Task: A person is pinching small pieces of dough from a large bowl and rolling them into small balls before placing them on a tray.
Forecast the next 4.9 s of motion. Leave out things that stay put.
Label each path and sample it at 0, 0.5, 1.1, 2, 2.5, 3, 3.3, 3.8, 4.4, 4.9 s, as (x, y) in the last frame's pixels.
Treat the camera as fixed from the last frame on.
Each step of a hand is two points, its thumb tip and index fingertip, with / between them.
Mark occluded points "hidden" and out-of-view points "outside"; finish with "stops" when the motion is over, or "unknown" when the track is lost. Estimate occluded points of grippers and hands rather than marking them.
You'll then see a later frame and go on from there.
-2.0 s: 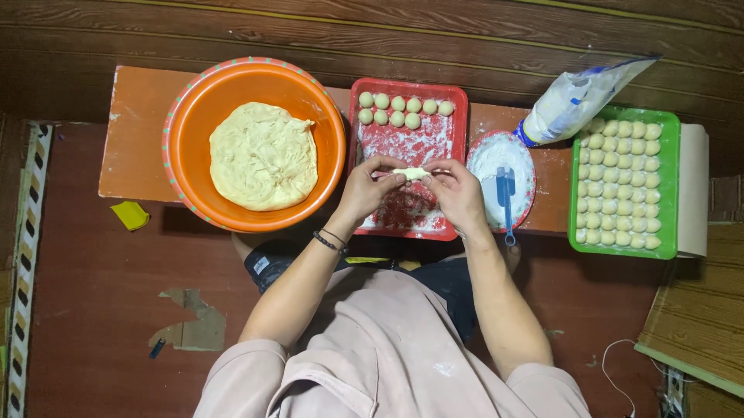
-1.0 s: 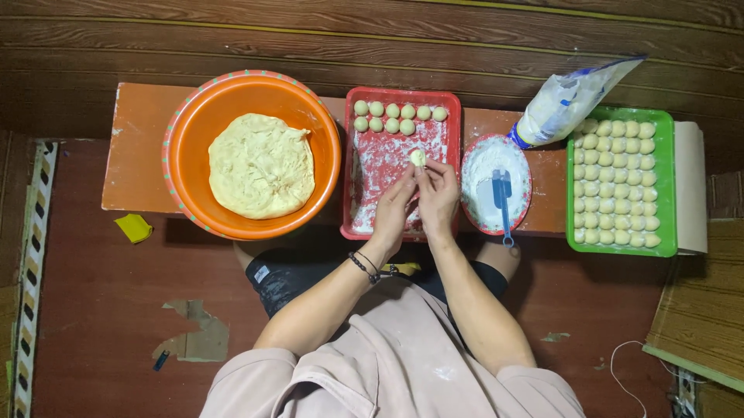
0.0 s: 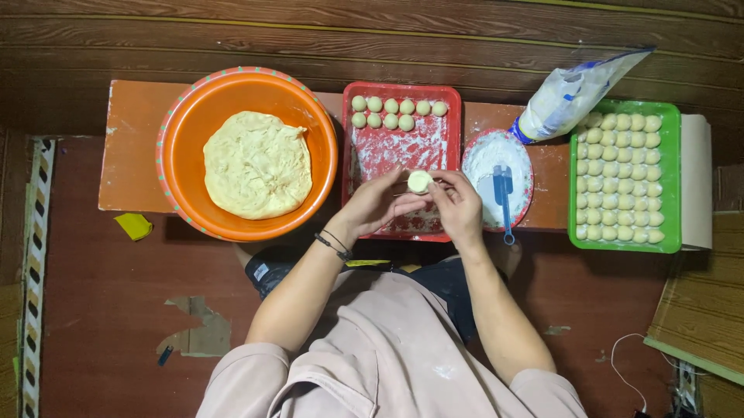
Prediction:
small pale yellow dough ball: (420, 181) (400, 183) hidden hidden hidden hidden hidden (398, 186) hidden hidden
left hand: (404, 165)/(423, 172) (400, 153)/(431, 156) (391, 162)/(436, 159) (384, 155)/(405, 145) (411, 167)/(430, 171) (383, 156)/(415, 147) (391, 153)/(422, 151) (398, 156)/(427, 151) (407, 162)/(435, 156) (392, 160)/(428, 163)
right hand: (429, 184)/(431, 172) (435, 188)/(431, 168) (385, 200)/(394, 143) (375, 202)/(383, 153) (420, 158)/(420, 132) (369, 219)/(371, 161) (370, 209)/(386, 153) (433, 173)/(439, 122) (418, 194)/(436, 134) (361, 224)/(370, 172)

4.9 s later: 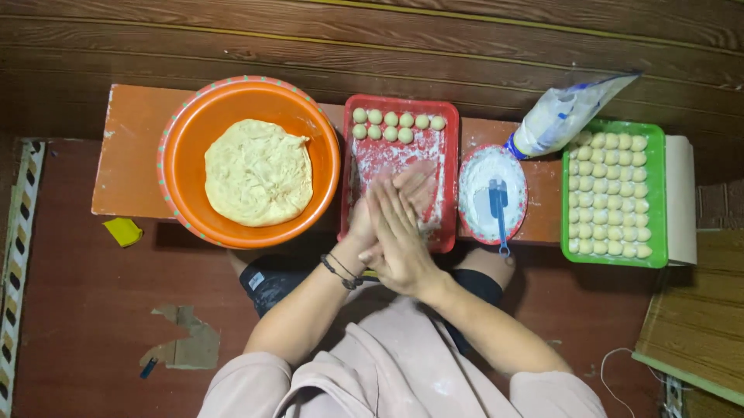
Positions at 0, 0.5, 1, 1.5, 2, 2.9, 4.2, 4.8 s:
small pale yellow dough ball: hidden (377, 190) (383, 196) (388, 200) hidden hidden hidden (408, 200)
left hand: (396, 174)/(429, 178) (370, 163)/(407, 160) (380, 171)/(403, 167) (387, 183)/(401, 169) (405, 180)/(427, 178) (405, 193)/(423, 198) (404, 194)/(420, 194) (398, 171)/(423, 168)
right hand: (364, 236)/(374, 185) (433, 166)/(442, 164) (437, 197)/(437, 204) (442, 195)/(441, 209) (406, 189)/(413, 147) (374, 206)/(381, 162) (391, 216)/(397, 166) (438, 169)/(442, 122)

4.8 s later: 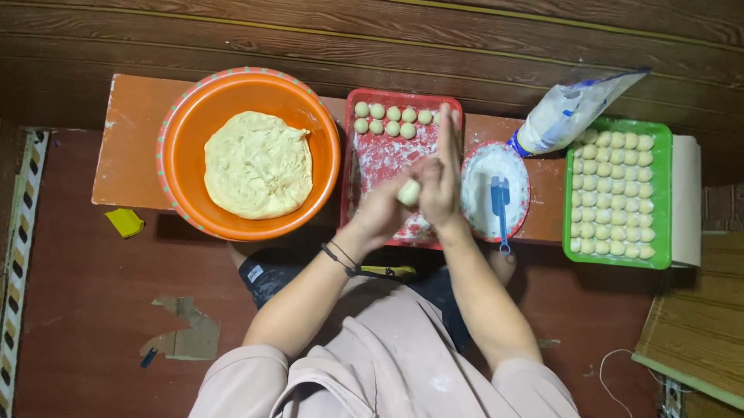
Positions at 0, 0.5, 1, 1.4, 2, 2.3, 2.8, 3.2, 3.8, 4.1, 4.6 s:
left hand: (400, 163)/(425, 160) (391, 160)/(423, 163) (401, 188)/(423, 201) (414, 172)/(433, 173) (418, 177)/(443, 180) (412, 182)/(433, 180) (402, 182)/(422, 147) (408, 167)/(431, 161) (407, 188)/(417, 199) (382, 158)/(410, 149) (399, 193)/(422, 183)
right hand: (440, 162)/(446, 113) (371, 215)/(384, 161) (398, 195)/(410, 145) (410, 174)/(422, 121) (399, 193)/(417, 143) (408, 188)/(423, 139) (394, 215)/(403, 156) (405, 198)/(414, 146) (406, 195)/(413, 132) (374, 224)/(384, 161) (390, 196)/(401, 144)

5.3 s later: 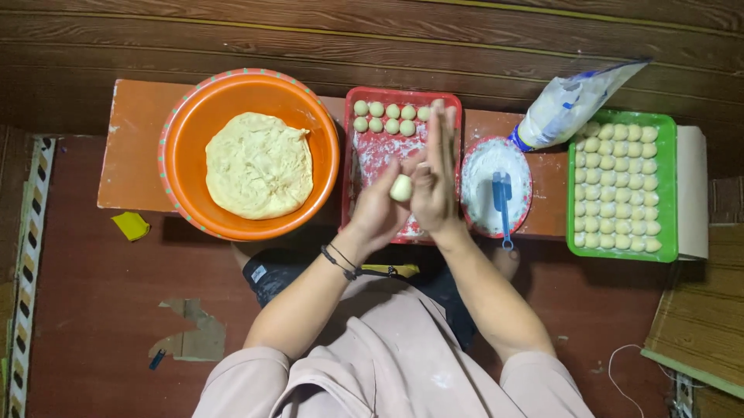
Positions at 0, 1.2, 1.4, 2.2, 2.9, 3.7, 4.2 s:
small pale yellow dough ball: (401, 188) (410, 193) (408, 190) (436, 153) (421, 132) stops
left hand: (397, 160)/(423, 148) (408, 166)/(432, 166) (399, 163)/(425, 161) (356, 165)/(358, 159) (334, 155)/(338, 160) (333, 154)/(335, 153) (298, 159)/(294, 147)
right hand: (423, 175)/(428, 117) (471, 161)/(468, 130) (449, 183)/(442, 163) (430, 160)/(436, 143) (418, 139)/(424, 124) (423, 136)/(425, 123) (315, 159)/(302, 140)

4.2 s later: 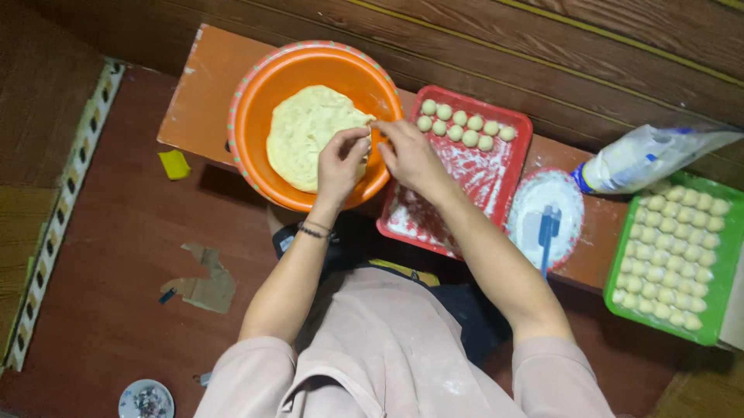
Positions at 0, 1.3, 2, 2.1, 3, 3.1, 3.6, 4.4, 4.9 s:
small pale yellow dough piece: hidden (352, 120) (355, 114) (356, 115) (432, 159) (451, 173) (474, 199) (474, 209) (482, 204)
left hand: (365, 143)/(365, 130) (352, 164)/(325, 113) (353, 128)/(358, 117) (350, 127)/(355, 121) (365, 150)/(366, 122) (369, 162)/(375, 111) (478, 210)/(484, 186) (477, 208)/(478, 199) (467, 212)/(469, 191)
right hand: (381, 147)/(374, 125) (346, 130)/(346, 116) (355, 129)/(357, 89) (351, 120)/(367, 77) (453, 157)/(441, 146) (470, 174)/(462, 162) (485, 202)/(489, 187) (484, 209)/(488, 197) (488, 214)/(501, 196)

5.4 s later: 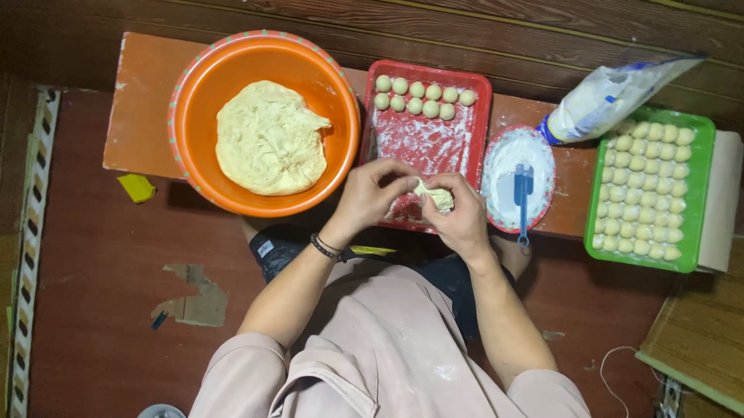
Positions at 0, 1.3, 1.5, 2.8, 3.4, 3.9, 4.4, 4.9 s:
small pale yellow dough piece: (437, 196) (421, 161) (417, 168) hidden (427, 179) (431, 192) (430, 186) (444, 185)
left hand: (420, 181)/(420, 171) (396, 154)/(408, 133) (408, 127)/(416, 157) (428, 162)/(450, 144) (440, 174)/(445, 160) (428, 177)/(429, 157) (428, 190)/(426, 177) (440, 193)/(438, 180)
right hand: (424, 194)/(429, 184) (431, 197)/(441, 148) (457, 200)/(461, 163) (391, 213)/(407, 142) (442, 183)/(444, 151) (427, 201)/(429, 174) (438, 181)/(433, 168) (438, 169)/(423, 164)

